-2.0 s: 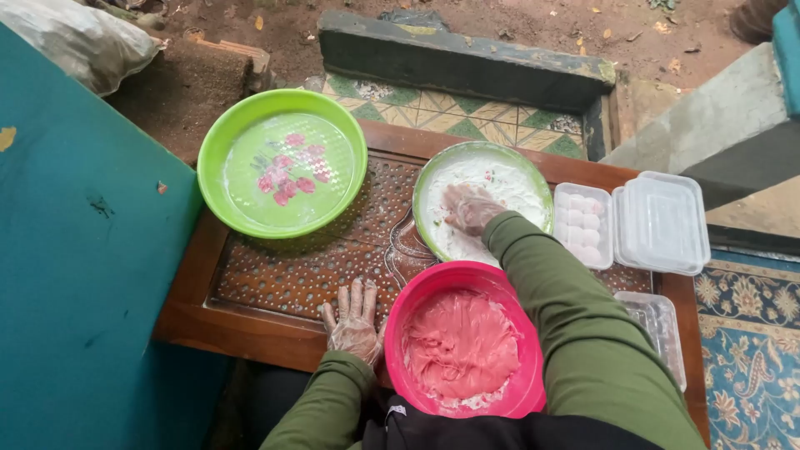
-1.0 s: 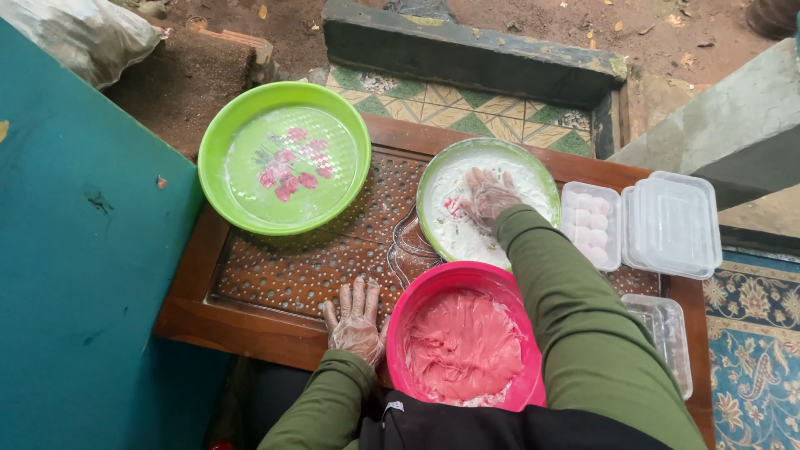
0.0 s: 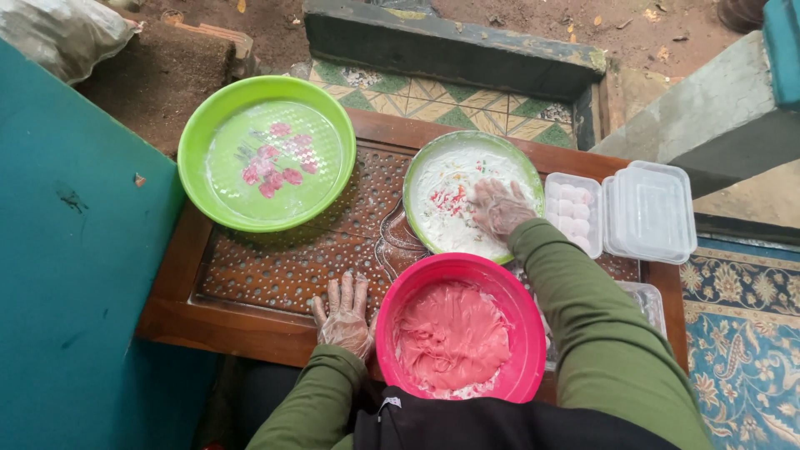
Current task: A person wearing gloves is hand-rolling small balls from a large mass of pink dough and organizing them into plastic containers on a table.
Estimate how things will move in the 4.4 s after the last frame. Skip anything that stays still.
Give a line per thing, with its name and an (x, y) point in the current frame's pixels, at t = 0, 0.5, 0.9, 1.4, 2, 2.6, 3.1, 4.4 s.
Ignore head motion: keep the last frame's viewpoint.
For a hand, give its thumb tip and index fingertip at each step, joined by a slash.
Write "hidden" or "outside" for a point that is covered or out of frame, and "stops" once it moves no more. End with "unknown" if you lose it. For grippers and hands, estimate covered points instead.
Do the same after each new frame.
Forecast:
flour-coated pink dough ball: hidden (491, 224) (509, 227) (506, 231) (569, 325) stops
left hand: (377, 314)/(362, 282) (377, 314)/(362, 280) (375, 314)/(360, 281) (375, 314)/(360, 281) (367, 314)/(360, 278) (369, 314)/(360, 280) (371, 316)/(359, 280) (467, 345)/(448, 319)
right hand: (470, 216)/(473, 186) (509, 248)/(500, 235) (508, 227)/(513, 210) (503, 233)/(511, 223) (573, 334)/(574, 324) (577, 354)/(577, 355) (565, 356)/(568, 361) (456, 337)/(461, 349)

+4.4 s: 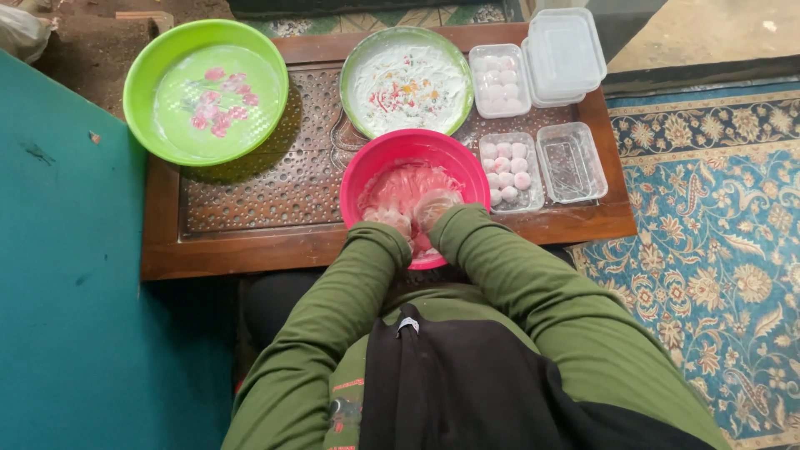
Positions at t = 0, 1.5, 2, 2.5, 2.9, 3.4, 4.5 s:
small piece of pink dough: hidden (446, 178) (438, 185) (477, 161) (463, 172) (427, 200) (415, 215)
left hand: (426, 204)/(407, 191) (411, 210)/(394, 212) (422, 212)/(426, 179) (389, 212)/(393, 206) (417, 223)/(385, 220) (430, 214)/(432, 213) (414, 222)/(422, 208)
right hand: (419, 207)/(427, 217) (453, 177)/(445, 156) (443, 195)/(437, 177) (490, 163)/(483, 149) (468, 178)/(462, 161) (419, 195)/(421, 191) (415, 228)/(413, 215)

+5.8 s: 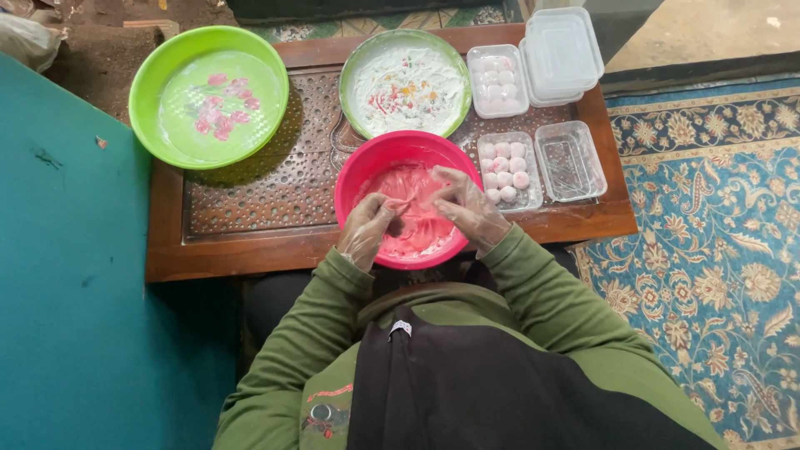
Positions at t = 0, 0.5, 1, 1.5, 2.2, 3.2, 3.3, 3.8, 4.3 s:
small piece of pink dough: (402, 205) (422, 207) (403, 210) (414, 226) (410, 216) (408, 213) (409, 220) (419, 225) (421, 209)
left hand: (396, 201)/(402, 207) (402, 210)/(408, 217) (412, 211)/(414, 220) (419, 213)/(423, 228) (415, 214)/(422, 223) (399, 211)/(407, 210) (410, 212)/(413, 212) (419, 214)/(426, 218) (396, 212)/(406, 210)
right hand: (437, 205)/(434, 169) (432, 209)/(434, 213) (411, 227)/(395, 197) (408, 229)/(404, 217) (408, 222)/(399, 197) (428, 204)/(422, 192) (413, 220)/(406, 197) (412, 235)/(406, 217) (435, 207)/(432, 188)

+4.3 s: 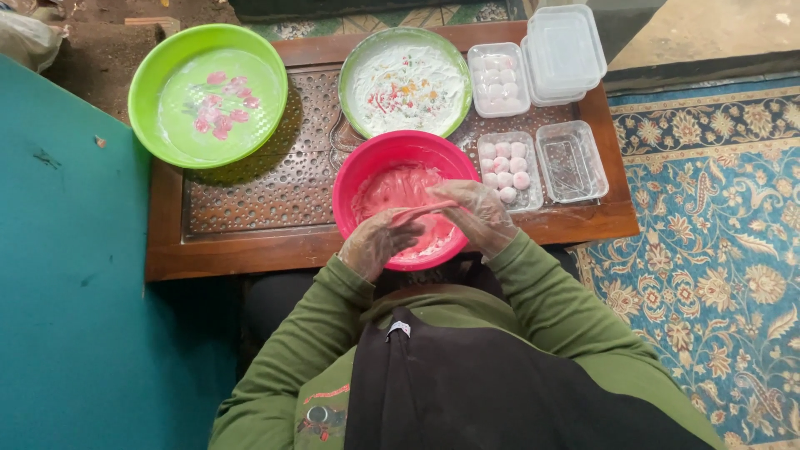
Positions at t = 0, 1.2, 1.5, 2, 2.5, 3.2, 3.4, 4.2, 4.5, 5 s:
small piece of pink dough: (421, 211) (409, 223) (417, 220) (421, 225) (419, 228) (415, 231) (417, 226) (415, 225) (402, 229) (420, 231)
left hand: (396, 214)/(407, 211) (423, 215)/(431, 216) (412, 222)/(412, 213) (407, 229)/(412, 225) (410, 216)/(415, 212) (422, 237)/(421, 218) (410, 234)/(412, 214) (404, 234)/(410, 218) (397, 225)/(412, 213) (410, 236)/(416, 225)
right hand: (436, 209)/(433, 190) (405, 231)/(395, 206) (416, 242)/(408, 188) (431, 224)/(431, 220) (401, 244)/(389, 208) (418, 233)/(420, 223) (434, 220)/(437, 218) (429, 223)/(430, 222) (416, 216)/(417, 202) (424, 236)/(423, 231)

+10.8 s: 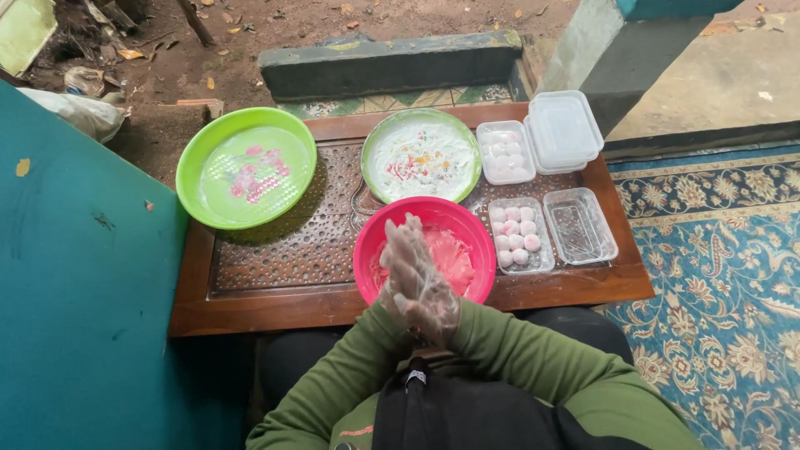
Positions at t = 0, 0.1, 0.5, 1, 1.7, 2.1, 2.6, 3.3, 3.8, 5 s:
small piece of pink dough: hidden hidden hidden hidden hidden (465, 188) (439, 191) (413, 171) (396, 157) hidden
left hand: (387, 244)/(418, 223) (369, 239)/(400, 210) (370, 239)/(402, 207) (423, 266)/(435, 245) (444, 271)/(427, 220) (344, 254)/(320, 236) (359, 272)/(343, 248) (365, 275)/(347, 251) (363, 273)/(347, 251) (359, 279)/(346, 251)
right hand: (417, 264)/(405, 232) (392, 310)/(390, 263) (399, 271)/(387, 221) (414, 249)/(398, 198) (432, 256)/(421, 254) (464, 163)/(456, 165) (433, 159)/(436, 162) (431, 188)/(432, 193) (422, 172)/(422, 159) (401, 176)/(398, 155)

